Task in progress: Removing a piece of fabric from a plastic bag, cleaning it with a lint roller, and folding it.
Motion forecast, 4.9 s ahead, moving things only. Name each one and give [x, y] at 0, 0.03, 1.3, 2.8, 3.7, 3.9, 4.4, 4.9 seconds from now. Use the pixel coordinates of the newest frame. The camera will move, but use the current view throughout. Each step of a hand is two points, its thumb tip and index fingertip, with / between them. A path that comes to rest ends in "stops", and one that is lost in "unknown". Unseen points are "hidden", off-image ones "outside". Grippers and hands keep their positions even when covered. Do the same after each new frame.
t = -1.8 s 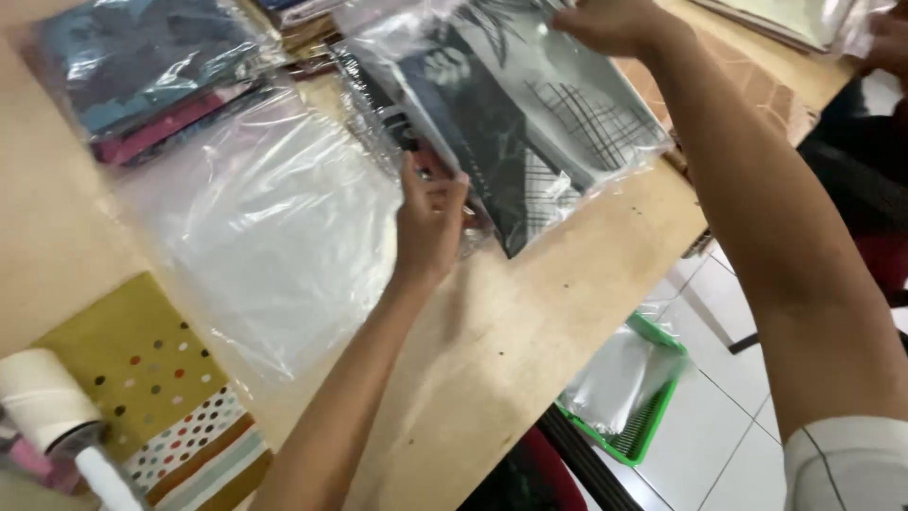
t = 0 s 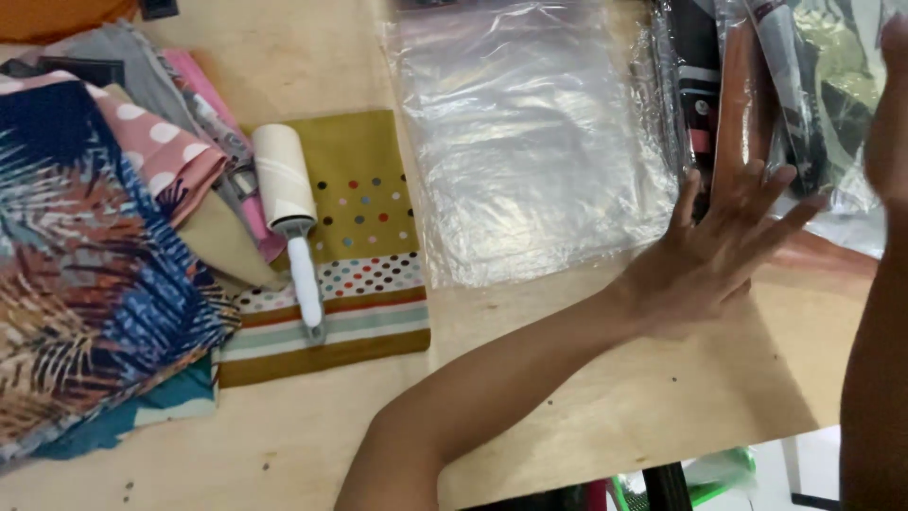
navy palm-leaf print fabric: [92, 263] [92, 263] [56, 261] outside [488, 331] [471, 280] [483, 293] [475, 276]
left hand: [744, 249]/[809, 208] [742, 244]/[798, 203] [182, 238]/[67, 202] outside [408, 253]/[396, 208] [376, 183]/[358, 134] [385, 208]/[381, 156] [486, 443]/[487, 379]
right hand: [903, 28]/[873, 43] [889, 53]/[862, 53] [334, 355]/[310, 341] outside [567, 229]/[570, 221] [571, 175]/[576, 168] [564, 181]/[570, 150] [569, 179]/[567, 148]

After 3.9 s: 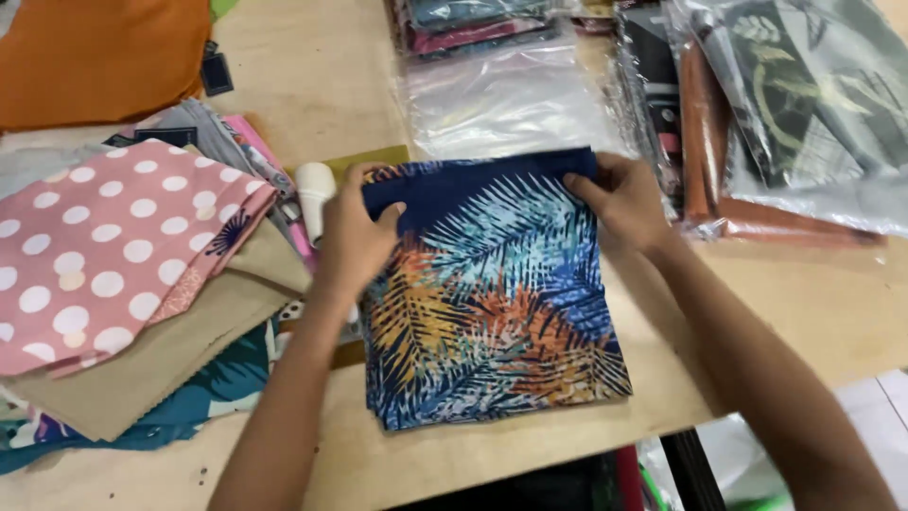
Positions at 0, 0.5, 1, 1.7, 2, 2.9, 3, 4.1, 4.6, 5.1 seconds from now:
navy palm-leaf print fabric: [490, 291] [494, 294] [490, 287] [495, 279] [495, 295] [495, 297] [494, 297] [524, 293] [544, 279] [605, 272]
left hand: [400, 202]/[384, 164] [409, 221]/[404, 179] [509, 419]/[506, 361] [520, 393]/[504, 364] [483, 294]/[484, 267] [531, 227]/[527, 215] [519, 235]/[513, 214] [658, 218]/[648, 223] [730, 132]/[740, 144] [493, 205]/[475, 182]
right hand: [565, 182]/[569, 177] [561, 190]/[564, 164] [565, 187]/[560, 161] [571, 179]/[569, 168] [561, 207]/[550, 196] [566, 229]/[562, 232] [572, 232]/[566, 237] [641, 183]/[609, 179] [671, 239]/[686, 176] [862, 159]/[852, 130]

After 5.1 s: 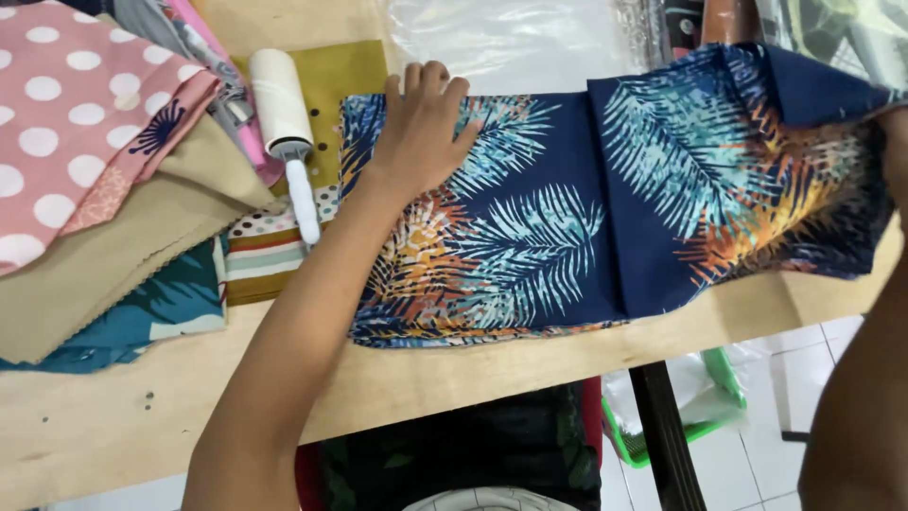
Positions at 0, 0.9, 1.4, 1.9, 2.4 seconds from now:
left hand: [481, 120]/[462, 91] [685, 279]/[692, 263] [686, 249]/[687, 254] [666, 286]/[689, 259] [679, 230]/[674, 204]
right hand: [884, 94]/[880, 59] [905, 185]/outside [685, 324]/[676, 289] [705, 314]/[714, 325] [817, 190]/[800, 180]

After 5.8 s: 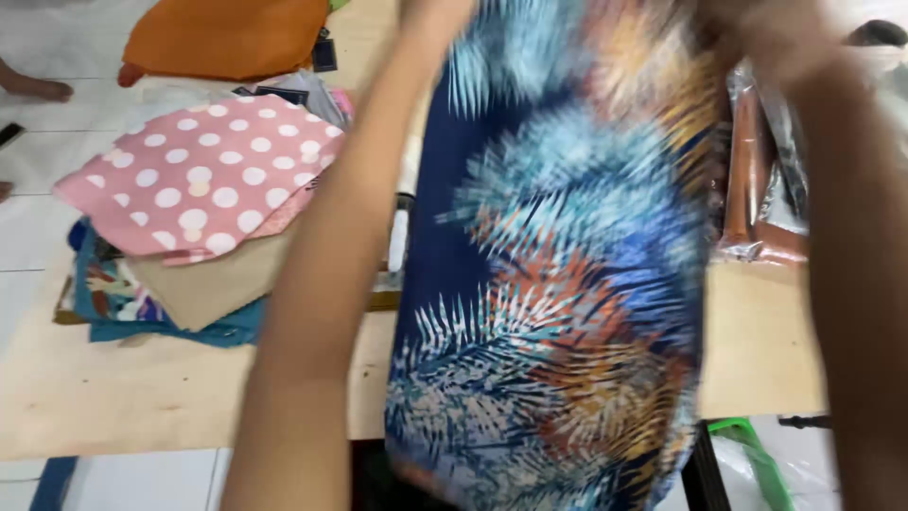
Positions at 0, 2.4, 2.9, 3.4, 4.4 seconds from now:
navy palm-leaf print fabric: [560, 241] [534, 182] [574, 283] [533, 265] [526, 264]
left hand: [499, 15]/[482, 4] [300, 166]/[285, 46] [409, 208]/[387, 180] [427, 327]/[432, 282] [383, 364]/[397, 348]

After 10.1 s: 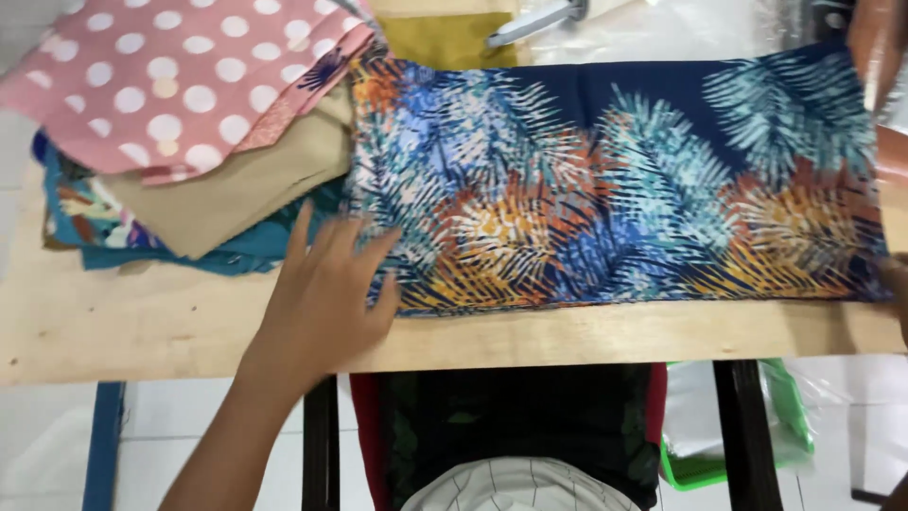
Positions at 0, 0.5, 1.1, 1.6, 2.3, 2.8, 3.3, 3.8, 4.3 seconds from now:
navy palm-leaf print fabric: [603, 187] [583, 186] [565, 176] [586, 190] [583, 187] [585, 182] [582, 186] [583, 183] [587, 180]
white lint roller: [560, 13] [508, 23] [599, 15] [652, 55] [615, 113] [682, 78] [713, 67] [736, 61] [722, 64]
left hand: [387, 275]/[399, 222] [392, 136]/[393, 89] [442, 132]/[418, 73] [441, 142]/[412, 77] [439, 141]/[409, 72] [443, 138]/[413, 69] stops
right hand: [855, 268]/[861, 249] [519, 3]/[572, 23] [606, 103]/[628, 73] [660, 128]/[681, 92] [663, 194]/[675, 148] [716, 170]/[730, 128] [735, 160]/[753, 122] [751, 147]/[773, 115] [753, 142]/[775, 108]

